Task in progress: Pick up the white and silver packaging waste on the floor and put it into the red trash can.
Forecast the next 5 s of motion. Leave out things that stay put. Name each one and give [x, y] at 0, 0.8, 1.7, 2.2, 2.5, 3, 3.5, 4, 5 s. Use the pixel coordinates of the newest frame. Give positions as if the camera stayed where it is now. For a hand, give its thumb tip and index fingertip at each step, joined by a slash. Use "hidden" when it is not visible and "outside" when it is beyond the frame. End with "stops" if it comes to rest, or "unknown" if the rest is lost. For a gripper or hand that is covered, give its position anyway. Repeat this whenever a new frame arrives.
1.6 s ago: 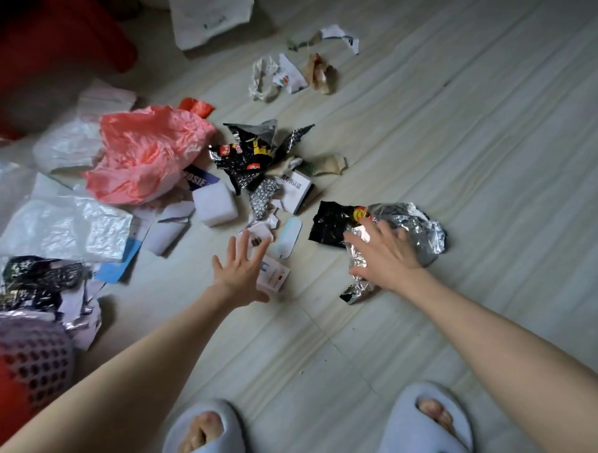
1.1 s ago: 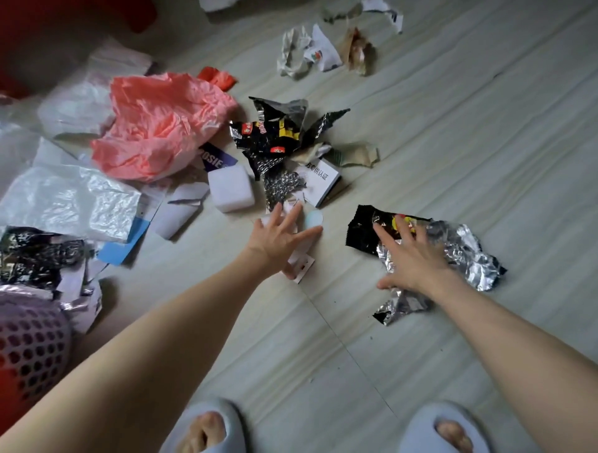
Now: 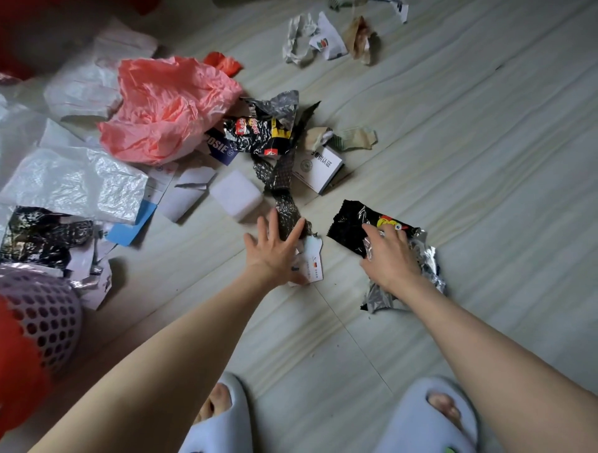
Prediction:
silver foil wrapper: [411, 276] [403, 289] [401, 298] [339, 254] hidden outside outside outside hidden
torn black snack bag: [357, 225] [359, 232] [362, 243] [307, 218] stops
paper tags and patterned foil scrap: [292, 222] [279, 235] [285, 210] [123, 89] hidden outside outside hidden hidden
left hand: [303, 275]/[301, 213] [299, 267]/[298, 253] [289, 236]/[290, 240] [175, 135]/[190, 114] unknown
right hand: [367, 258]/[366, 222] [362, 263]/[372, 228] [379, 266]/[379, 242] [367, 183]/[359, 167] outside outside outside outside [300, 206]/[324, 182]

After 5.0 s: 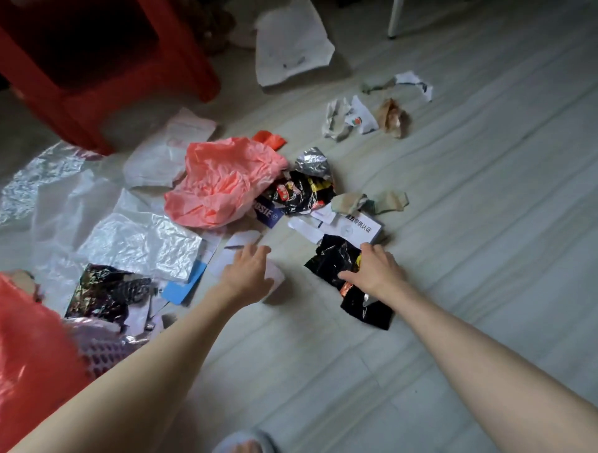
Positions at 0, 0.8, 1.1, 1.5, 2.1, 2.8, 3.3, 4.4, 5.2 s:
torn black snack bag: [348, 280] [364, 322] [345, 260] [347, 254] [336, 312] [340, 324] [95, 292] outside outside
white foam block: [271, 276] [275, 287] [275, 286] [276, 287] [274, 304] [261, 301] outside outside outside
beige paper scrap: [372, 202] [372, 202] [372, 202] [372, 202] [364, 225] [351, 261] [190, 141] outside hidden
left hand: [271, 278]/[267, 246] [280, 306]/[266, 270] [282, 307]/[265, 270] [282, 309]/[266, 269] [289, 325]/[257, 281] [258, 302]/[240, 270] outside outside outside
right hand: [341, 272]/[362, 249] [358, 304]/[363, 277] [349, 246]/[356, 232] [333, 241]/[344, 189] [332, 287]/[349, 256] [345, 286]/[350, 284] [105, 228]/[149, 209] outside outside

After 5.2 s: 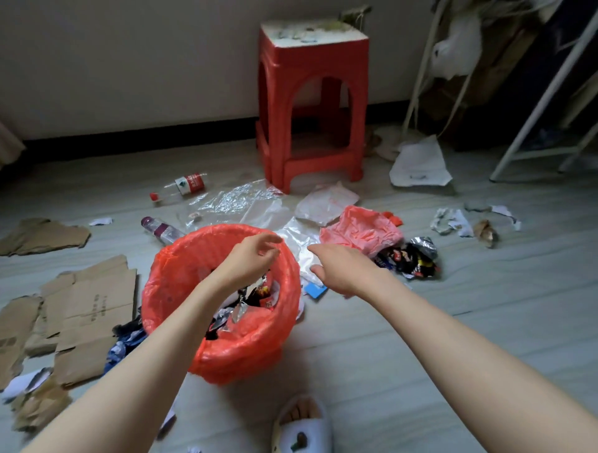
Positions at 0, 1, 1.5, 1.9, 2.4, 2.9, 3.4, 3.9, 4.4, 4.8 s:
torn white paper tube: [359, 280] [359, 280] [366, 288] [365, 307] [364, 318] [358, 322] [356, 251] [190, 250] outside outside
flat white paper pieces: [415, 302] [415, 302] [405, 299] [400, 312] [407, 333] [417, 351] [401, 283] [258, 261] [225, 292] [225, 292]
left hand: [275, 249]/[284, 240] [353, 297]/[351, 279] [361, 312]/[366, 287] [353, 310]/[355, 298] [355, 320]/[355, 304] [356, 331]/[348, 316] [357, 260]/[350, 245] [193, 261]/[179, 246] outside outside
right hand: [311, 262]/[310, 250] [428, 332]/[431, 327] [412, 303]/[409, 306] [410, 317]/[402, 303] [420, 335]/[413, 316] [422, 352]/[432, 348] [395, 281]/[397, 279] [243, 252]/[251, 260] [74, 331]/[94, 345] outside

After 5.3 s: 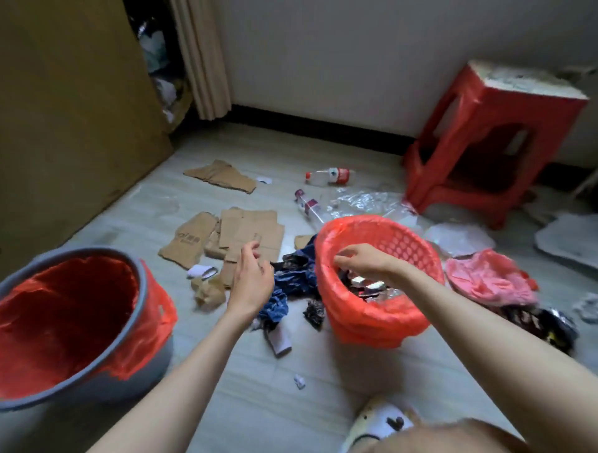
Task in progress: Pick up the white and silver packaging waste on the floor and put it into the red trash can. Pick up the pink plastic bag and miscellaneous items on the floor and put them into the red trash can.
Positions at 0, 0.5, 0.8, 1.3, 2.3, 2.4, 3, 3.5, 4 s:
pink plastic bag: [490, 278] [490, 278] [490, 278] [502, 282] [512, 246] [517, 232] [414, 198] [356, 272] [378, 269]
crumpled black and silver snack wrapper: [544, 325] [544, 325] [544, 325] [547, 320] [552, 307] [553, 287] [462, 206] [389, 254] [388, 260]
left hand: [263, 260]/[257, 242] [491, 269]/[490, 251] [501, 298]/[505, 279] [508, 312]/[521, 279] [511, 264]/[522, 245] [516, 250]/[526, 228] [412, 199]/[424, 165] [393, 303]/[379, 274] [405, 288]/[377, 245]
right hand: [335, 259]/[338, 269] [556, 300]/[546, 306] [571, 332]/[574, 330] [525, 318]/[555, 313] [566, 323]/[554, 308] [567, 305]/[556, 290] [457, 220]/[466, 221] [413, 265]/[393, 242] [394, 283]/[385, 259]

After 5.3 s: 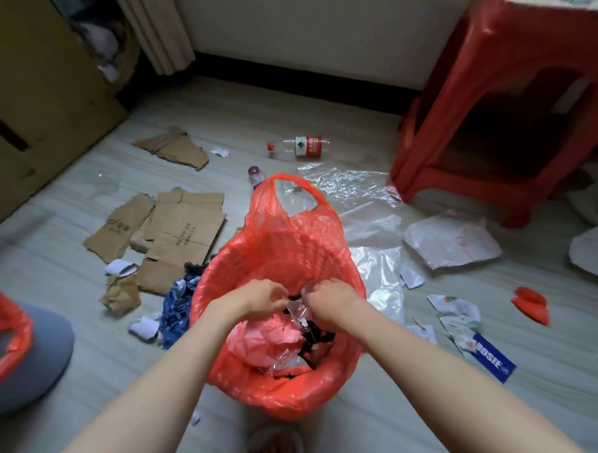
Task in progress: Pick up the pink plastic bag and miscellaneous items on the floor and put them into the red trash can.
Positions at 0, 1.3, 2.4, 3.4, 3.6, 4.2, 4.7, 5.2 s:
white bag with barcode: [585, 250] [585, 250] [585, 250] [585, 250] [585, 250] outside outside [595, 261]
left hand: [290, 301]/[291, 291] outside outside outside outside outside outside outside
right hand: [304, 302]/[303, 291] outside outside outside outside outside outside outside

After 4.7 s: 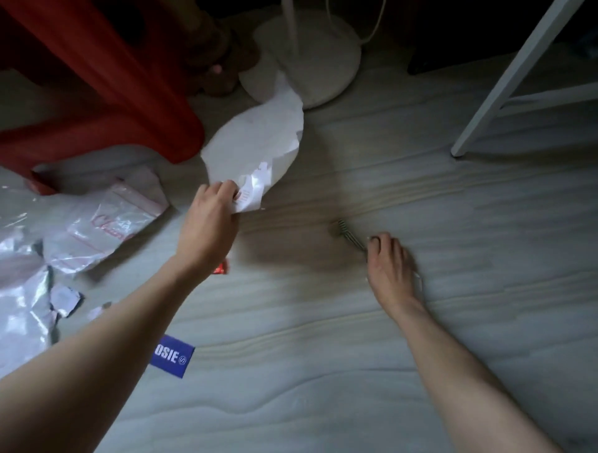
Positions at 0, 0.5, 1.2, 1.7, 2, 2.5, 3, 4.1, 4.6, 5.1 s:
crumpled white paper scraps: [254, 186] [36, 242] hidden outside outside outside outside stops
crumpled brown paper with striped strip: [363, 247] [234, 285] hidden hidden hidden outside outside stops
white bag with barcode: [257, 142] [160, 199] hidden outside outside outside outside outside outside outside
left hand: [225, 210]/[230, 204] [71, 252]/[63, 265] unknown
right hand: [375, 255]/[376, 254] [263, 253]/[259, 252] unknown

